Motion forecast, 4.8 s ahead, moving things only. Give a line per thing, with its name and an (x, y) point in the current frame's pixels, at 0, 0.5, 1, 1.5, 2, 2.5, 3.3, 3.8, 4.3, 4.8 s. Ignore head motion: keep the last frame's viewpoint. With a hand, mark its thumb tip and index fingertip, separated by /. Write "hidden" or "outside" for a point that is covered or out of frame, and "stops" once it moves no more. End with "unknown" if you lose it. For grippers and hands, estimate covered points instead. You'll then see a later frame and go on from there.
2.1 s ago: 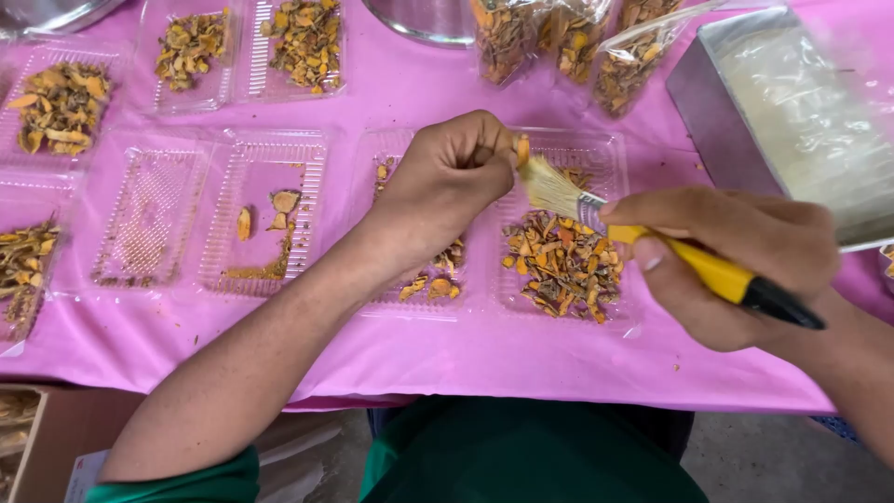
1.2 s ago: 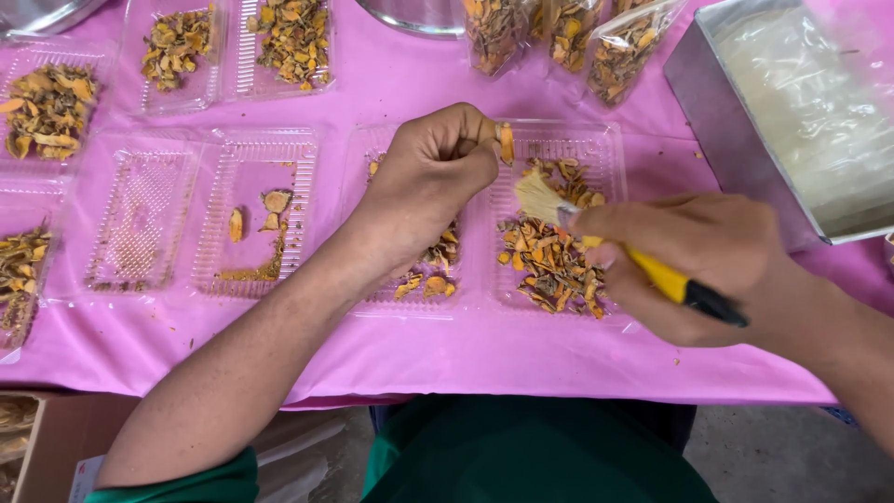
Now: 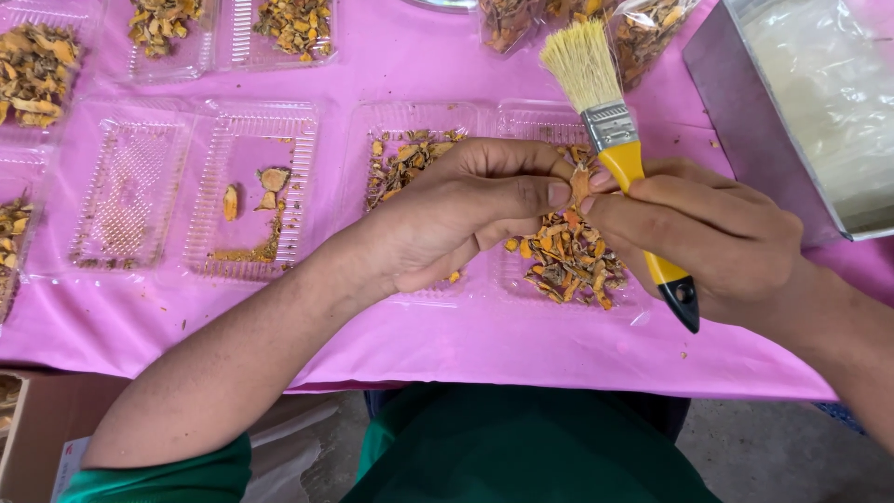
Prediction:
yellow-handled paintbrush: (624, 170) (620, 173) (747, 161) (714, 179) (649, 128) (626, 145) (642, 173) (729, 177) (651, 240) (671, 215)
dried turmeric slice: (578, 189) (572, 194) (557, 151) (542, 141) hidden hidden (279, 180) stops
dried turmeric slice: hidden hidden hidden hidden hidden hidden (588, 203) (553, 153) (546, 127) (536, 124)
left hand: (563, 196)/(579, 187) (566, 199)/(570, 206) (545, 156)/(546, 172) (531, 143)/(526, 170) (306, 91)/(317, 84) (300, 158)/(278, 139) (579, 198)/(595, 206) (541, 168)/(507, 187) (523, 156)/(519, 167) (525, 148)/(513, 166)
right hand: (589, 196)/(593, 208) (585, 195)/(589, 208) (833, 192)/(736, 152) (799, 224)/(736, 173) (649, 178)/(611, 160) (613, 207)/(603, 200) (607, 214)/(601, 202) (744, 214)/(723, 166) (688, 250)/(651, 231) (706, 256)/(674, 207)

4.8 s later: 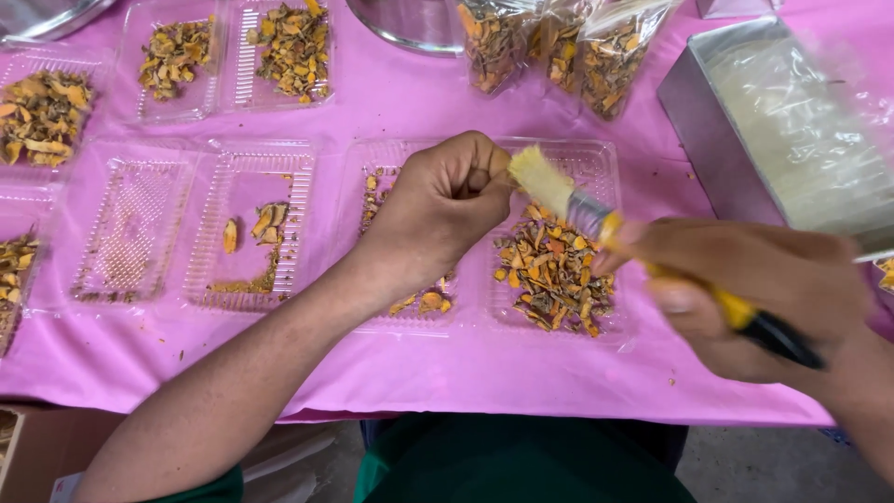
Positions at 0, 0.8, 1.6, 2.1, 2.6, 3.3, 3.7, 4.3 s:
yellow-handled paintbrush: (643, 249) (620, 205) (643, 262) (642, 208) (577, 211) (577, 215) (572, 225) (606, 199)
dried turmeric slice: (513, 168) (566, 220) (509, 174) (456, 137) (236, 245) (247, 248) (256, 250) (256, 250)
left hand: (508, 186)/(496, 204) (549, 224)/(561, 233) (514, 197)/(492, 206) (437, 163)/(444, 160) (247, 236)/(233, 250) (469, 136)/(458, 157) (486, 183)/(485, 199) (522, 263)/(507, 274)
right hand: (675, 287)/(645, 241) (580, 232)/(584, 210) (663, 277)/(642, 238) (648, 238)/(626, 244) (556, 286)/(543, 270) (553, 283)/(542, 277) (551, 292)/(556, 297) (568, 258)/(571, 257)

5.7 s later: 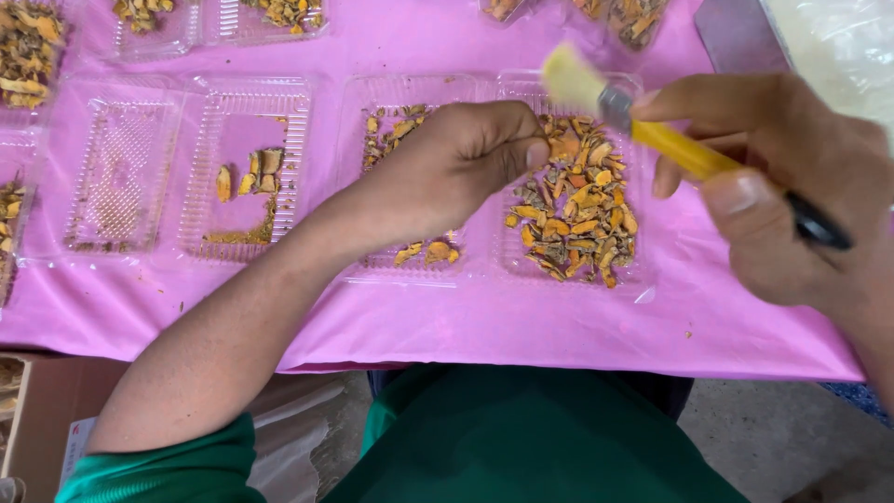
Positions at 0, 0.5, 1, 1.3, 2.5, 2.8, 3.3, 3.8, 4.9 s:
yellow-handled paintbrush: (670, 142) (719, 152) (677, 178) (660, 112) (693, 192) (703, 186) (663, 107) (641, 131) (689, 122)
dried turmeric slice: (563, 145) (539, 123) (534, 119) (569, 152) (530, 139) (535, 136) (275, 95) hidden (257, 141)
left hand: (545, 150)/(517, 180) (516, 120)/(506, 157) (520, 112)/(502, 150) (555, 150)/(536, 177) (525, 143)/(496, 164) (526, 143)/(500, 165) (272, 136)/(275, 148) (294, 156)/(296, 153) (613, 159)/(588, 184)
right hand: (728, 175)/(665, 112) (796, 171)/(694, 140) (730, 184)/(672, 158) (639, 142)/(629, 133) (699, 180)/(661, 196) (710, 182)/(673, 169) (676, 152)/(611, 145) (595, 227)/(596, 209) (644, 157)/(636, 142)

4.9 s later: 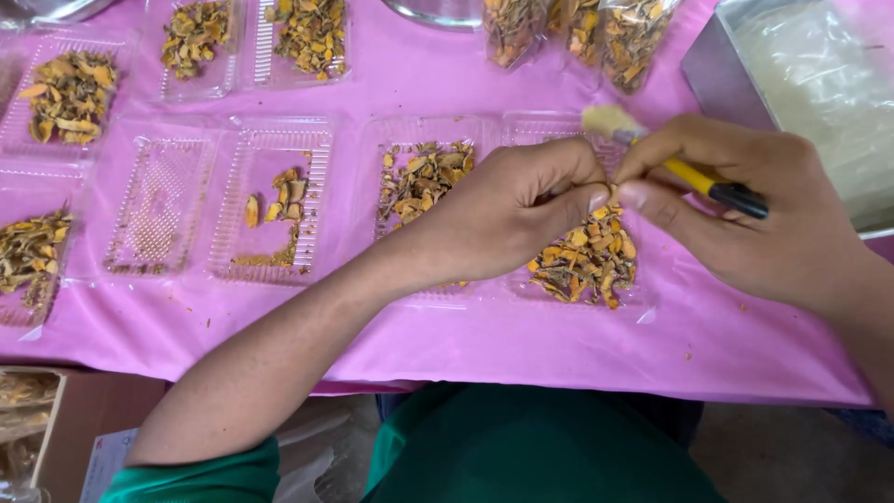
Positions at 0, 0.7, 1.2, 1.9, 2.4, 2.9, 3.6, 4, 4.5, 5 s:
yellow-handled paintbrush: (670, 162) (710, 198) (668, 225) (656, 163) (649, 178) (772, 188) (662, 225) (653, 159) (624, 182) (627, 183)
dried turmeric slice: (612, 193) (553, 140) (537, 131) (604, 184) (601, 190) (579, 185) (544, 152) (279, 150) (256, 186) (235, 219)
left hand: (603, 195)/(583, 216) (542, 139)/(522, 174) (519, 135)/(531, 135) (587, 195)/(594, 197) (580, 195)/(594, 209) (566, 191)/(567, 194) (539, 164)/(529, 181) (269, 171)/(271, 172) (305, 184)/(300, 192) (540, 139)/(512, 162)
right hand: (632, 192)/(625, 180) (741, 235)/(675, 223) (691, 254)/(655, 236) (607, 200)/(614, 179) (615, 196)/(615, 207) (765, 190)/(713, 197) (696, 230)/(663, 208) (657, 206)/(590, 198) (581, 248)/(580, 242) (581, 256)/(578, 239)

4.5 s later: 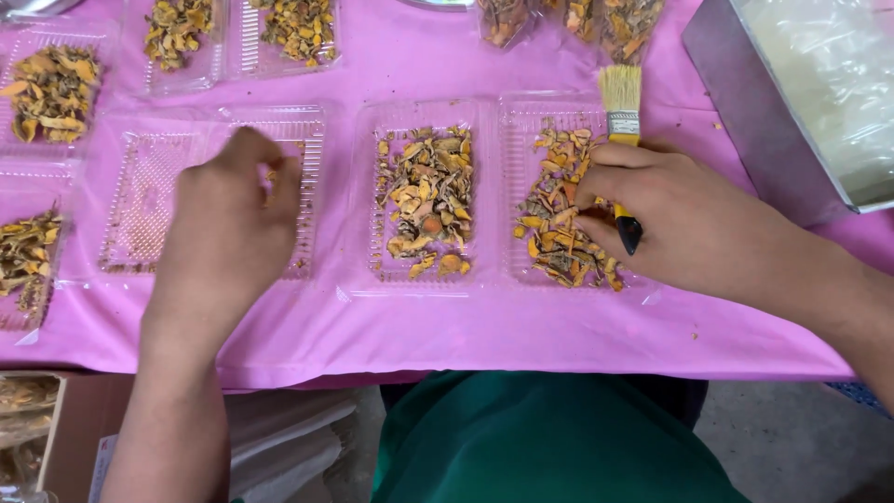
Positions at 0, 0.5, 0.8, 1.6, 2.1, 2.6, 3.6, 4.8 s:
yellow-handled paintbrush: (623, 156) (627, 158) (624, 161) (658, 157) (660, 158) (658, 160) (659, 160) (701, 192)
dried turmeric slice: (241, 173) (220, 209) stops
dried turmeric slice: hidden hidden hidden (581, 195) (589, 188) (592, 174) (587, 184) (544, 148)
left hand: (295, 170)/(289, 178) (536, 113)/(507, 138) (527, 124)/(521, 146) (564, 195)/(545, 207) (579, 193)/(555, 210) (587, 197)/(565, 208) (579, 190)/(563, 211) (548, 161)/(529, 188)
right hand: (580, 227)/(580, 221) (580, 235)/(578, 217) (587, 228)/(587, 234) (599, 201)/(593, 197) (595, 189)/(600, 194) (599, 175)/(599, 185) (599, 190)/(609, 193) (731, 193)/(681, 209)

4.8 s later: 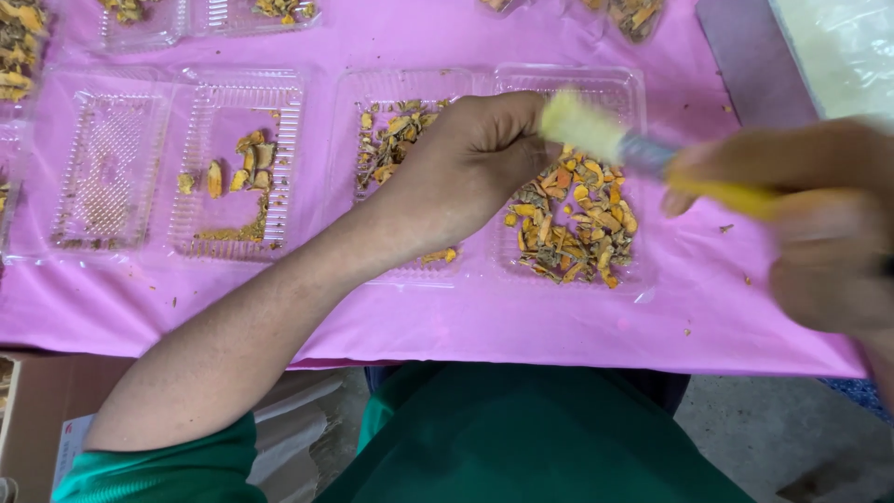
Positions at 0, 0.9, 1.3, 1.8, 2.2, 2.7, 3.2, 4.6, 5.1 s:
yellow-handled paintbrush: (719, 184) (677, 141) (666, 156) (702, 219) (691, 196) (708, 167) (697, 134) (698, 191) (741, 169)
dried turmeric slice: (550, 129) (610, 165) (599, 171) (559, 99) (505, 54) (180, 159) stops
long dried turmeric slice: hidden hidden hidden hidden hidden hidden (638, 100) (596, 34) (597, 66)
left hand: (554, 143)/(532, 173) (584, 172)/(584, 180) (582, 179)/(581, 199) (543, 110)/(529, 134) (488, 67)/(489, 89) (159, 135)/(147, 130) (630, 82)/(621, 117) (568, 106)/(538, 124) (567, 113)/(536, 131)
right hand: (752, 187)/(695, 202) (628, 155)/(626, 148) (616, 161)/(618, 156) (699, 204)/(670, 166) (666, 197)/(648, 167) (679, 174)/(658, 142) (635, 160)/(629, 133) (754, 157)/(660, 137) (771, 189)/(751, 188)

